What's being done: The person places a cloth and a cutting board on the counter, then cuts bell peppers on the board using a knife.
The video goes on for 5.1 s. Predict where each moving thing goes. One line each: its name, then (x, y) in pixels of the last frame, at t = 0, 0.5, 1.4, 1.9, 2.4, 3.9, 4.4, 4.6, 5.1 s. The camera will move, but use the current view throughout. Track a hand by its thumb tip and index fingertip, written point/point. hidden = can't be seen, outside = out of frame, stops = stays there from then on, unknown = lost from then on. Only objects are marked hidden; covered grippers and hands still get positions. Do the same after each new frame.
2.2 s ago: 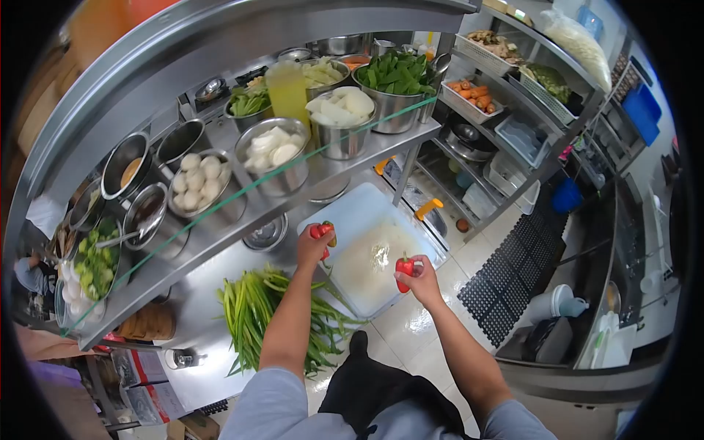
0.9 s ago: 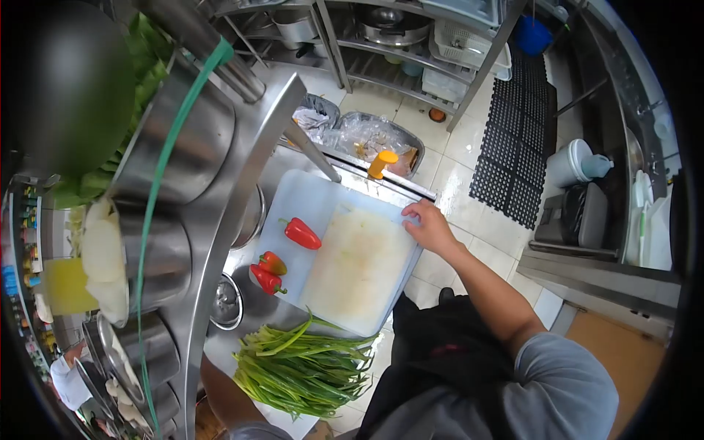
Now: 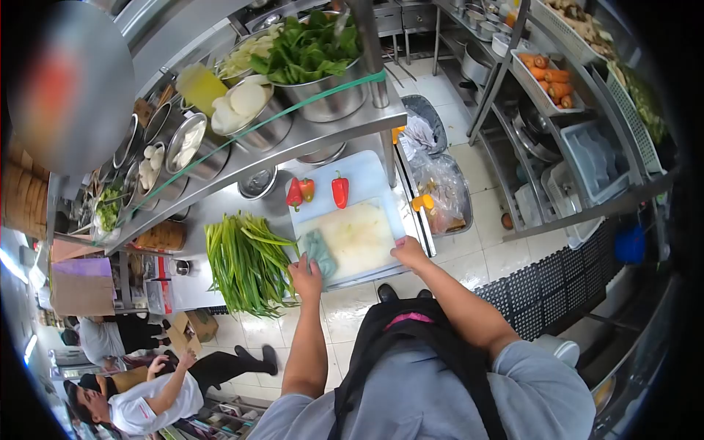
white cutting board: (350, 240) (352, 247) (470, 204) (519, 155) (520, 160) (472, 56) (428, 14) (405, 8) outside
green cloth: (318, 252) (320, 262) (342, 289) (525, 177) (466, 179) (472, 49) (418, 61) (404, 12) (391, 59)
left hand: (312, 262)/(302, 253) (324, 278)/(311, 264) (316, 303)/(320, 273) (531, 180)/(519, 163) (463, 168)/(453, 163) (474, 54)/(466, 47) (417, 53)/(413, 50) (409, 16)/(396, 10) (392, 57)/(386, 60)
right hand: (391, 251)/(396, 243) (387, 266)/(377, 255) (516, 209)/(501, 206) (536, 183)/(527, 177) (543, 174)/(533, 172) (496, 62)/(486, 62) (453, 16)/(447, 18) (427, 11)/(421, 14) outside

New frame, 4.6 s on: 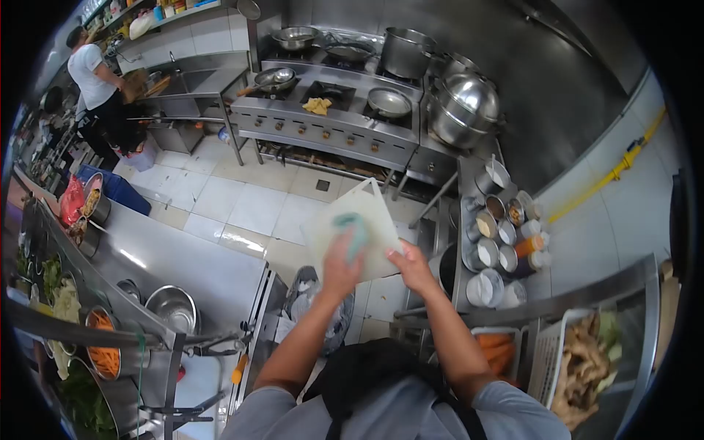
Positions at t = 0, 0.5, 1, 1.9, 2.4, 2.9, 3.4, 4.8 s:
white cutting board: (354, 233) (407, 167) (358, 140) (228, 137) (170, 175) (149, 251) (144, 245) (144, 245)
green cloth: (352, 233) (317, 258) (257, 261) (153, 208) (260, 316) (219, 264) (186, 240) (127, 225)
left hand: (353, 244)/(342, 224) (321, 253)/(315, 248) (250, 255)/(243, 265) (158, 204)/(154, 197) (251, 298)/(236, 313) (210, 255)/(202, 271) (178, 222)/(172, 248) (147, 230)/(148, 235)
right hand: (386, 251)/(380, 244) (436, 157)/(429, 157) (380, 121)/(374, 125) (236, 115)/(237, 119) (171, 137)/(169, 145) (135, 221)/(137, 228) (169, 225)/(169, 231) (95, 191)/(95, 193)

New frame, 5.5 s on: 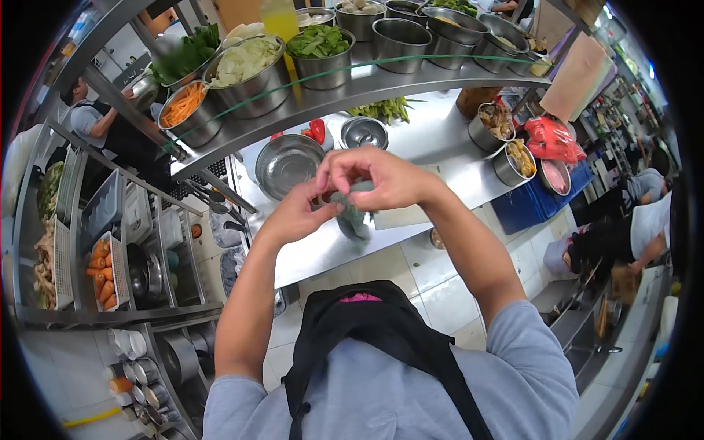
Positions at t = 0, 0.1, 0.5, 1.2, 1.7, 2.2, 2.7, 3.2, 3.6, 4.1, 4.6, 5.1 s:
white cutting board: (407, 207) (407, 207) (407, 207) (407, 207) (407, 207) (407, 207) (408, 197) (410, 206) (320, 238) (309, 238) stops
green cloth: (354, 211) (356, 211) (341, 234) (321, 245) (319, 252) (312, 240) (316, 238) (309, 239) (309, 239) hidden hidden hidden
left hand: (339, 209)/(340, 190) (338, 211)/(331, 199) (326, 257)/(321, 223) (266, 250)/(266, 241) (289, 302)/(290, 293) (292, 243)/(288, 222) (319, 248)/(314, 226) (376, 219)/(366, 218) (289, 268)/(283, 270) (246, 255)/(239, 253) (213, 184)/(221, 195) (216, 187)/(228, 191)
right hand: (352, 205)/(349, 192) (354, 191)/(354, 180) (370, 222)/(374, 201) (374, 204)/(367, 196) (379, 276)/(374, 267) (331, 245)/(324, 221) (443, 195)/(456, 190) (451, 216)/(447, 212) (365, 237)/(364, 235) (368, 227)/(372, 224) (372, 257)/(371, 247) (401, 271)/(404, 275)

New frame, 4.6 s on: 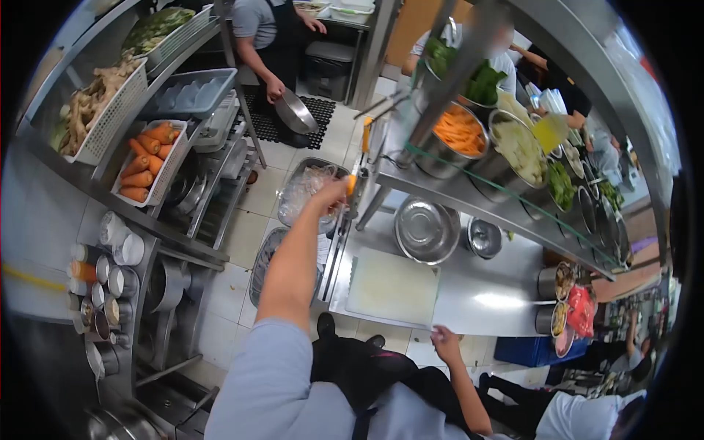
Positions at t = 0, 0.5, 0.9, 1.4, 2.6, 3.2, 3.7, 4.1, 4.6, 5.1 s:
knife with orange handle: (366, 134) (366, 134) (366, 134) (366, 134) (247, 280) (331, 297) (349, 321) (284, 352) (260, 360) (271, 387)
left hand: (348, 178)/(346, 193) (351, 184)/(351, 192) (308, 233)/(308, 238) (350, 158)/(345, 151) (180, 300)/(191, 290) (288, 309)/(290, 300) (331, 359)/(329, 350) (301, 380)/(290, 379) (293, 376)/(283, 374) outside
right hand: (432, 335)/(434, 326) (439, 355)/(436, 358) (468, 213)/(469, 213) (459, 210)/(465, 206) (452, 207)/(466, 190) (441, 295)/(460, 270) (445, 300)/(461, 282) (405, 323)/(403, 311) (315, 360)/(316, 361) (281, 392)/(294, 393)

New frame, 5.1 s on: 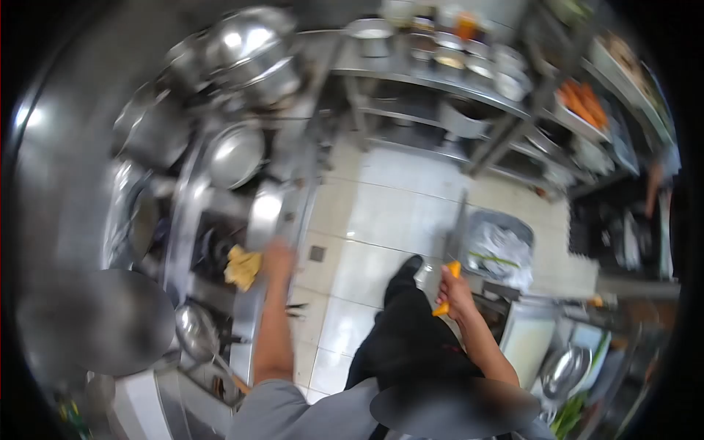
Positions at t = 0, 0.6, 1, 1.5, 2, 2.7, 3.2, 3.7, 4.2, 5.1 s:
long red bell pepper: (589, 356) (589, 356) (589, 356) (589, 356) (589, 356) (589, 356) (574, 366) (553, 378) (587, 362) (590, 332)
knife with orange handle: (454, 255) (527, 231) (545, 249) (551, 298) (520, 275) (468, 253) (453, 240) (528, 252) (596, 271) (586, 334)
yellow cloth: (242, 267) (536, 257) (565, 259) (451, 251) (242, 266) hidden hidden hidden hidden hidden
left hand: (291, 249)/(282, 246) (513, 250)/(518, 241) (555, 252)/(551, 248) (445, 251)/(441, 244) (251, 271)/(237, 255) (463, 275)/(457, 276) (442, 266)/(436, 268) (513, 279)/(505, 277) (581, 284)/(572, 278) (592, 306)/(587, 289)
right hand: (444, 266)/(443, 280) (507, 277)/(520, 272) (522, 288)/(533, 290) (538, 319)/(532, 322) (502, 303)/(504, 300) (582, 363)/(583, 360) (593, 356)/(596, 355) (553, 388)/(554, 381) (598, 375)/(601, 356) (593, 326)/(595, 323)

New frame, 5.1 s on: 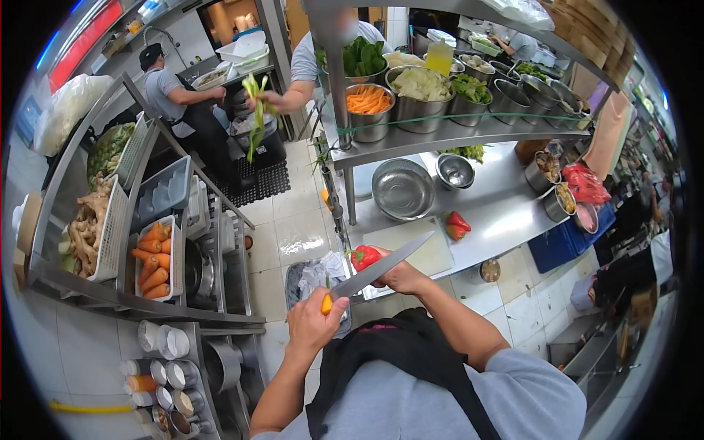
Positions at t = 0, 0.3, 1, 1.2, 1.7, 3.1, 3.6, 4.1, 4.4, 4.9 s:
long red bell pepper: (366, 260) (369, 261) (385, 260) (383, 255) (389, 251) (427, 236) (439, 236) (446, 233) (440, 227) (434, 224)
knife with orange handle: (372, 273) (372, 274) (383, 279) (381, 275) (380, 266) (400, 257) (409, 257) (409, 259) (406, 256) (400, 251)
left hand: (345, 298)/(331, 300) (350, 298)/(335, 305) (370, 303)/(360, 313) (368, 300)/(358, 311) (365, 289)/(353, 295) (388, 278)/(374, 282) (394, 276)/(378, 281) (394, 277)/(377, 281) (392, 275)/(375, 282) (387, 273)/(373, 280)
right hand: (361, 271)/(355, 257) (366, 274)/(358, 261) (388, 276)/(378, 264) (386, 273)/(376, 259) (386, 273)/(379, 259) (428, 260)/(424, 240) (442, 253)/(436, 242) (451, 257)/(446, 251) (441, 252)/(438, 236) (436, 244)/(435, 217)

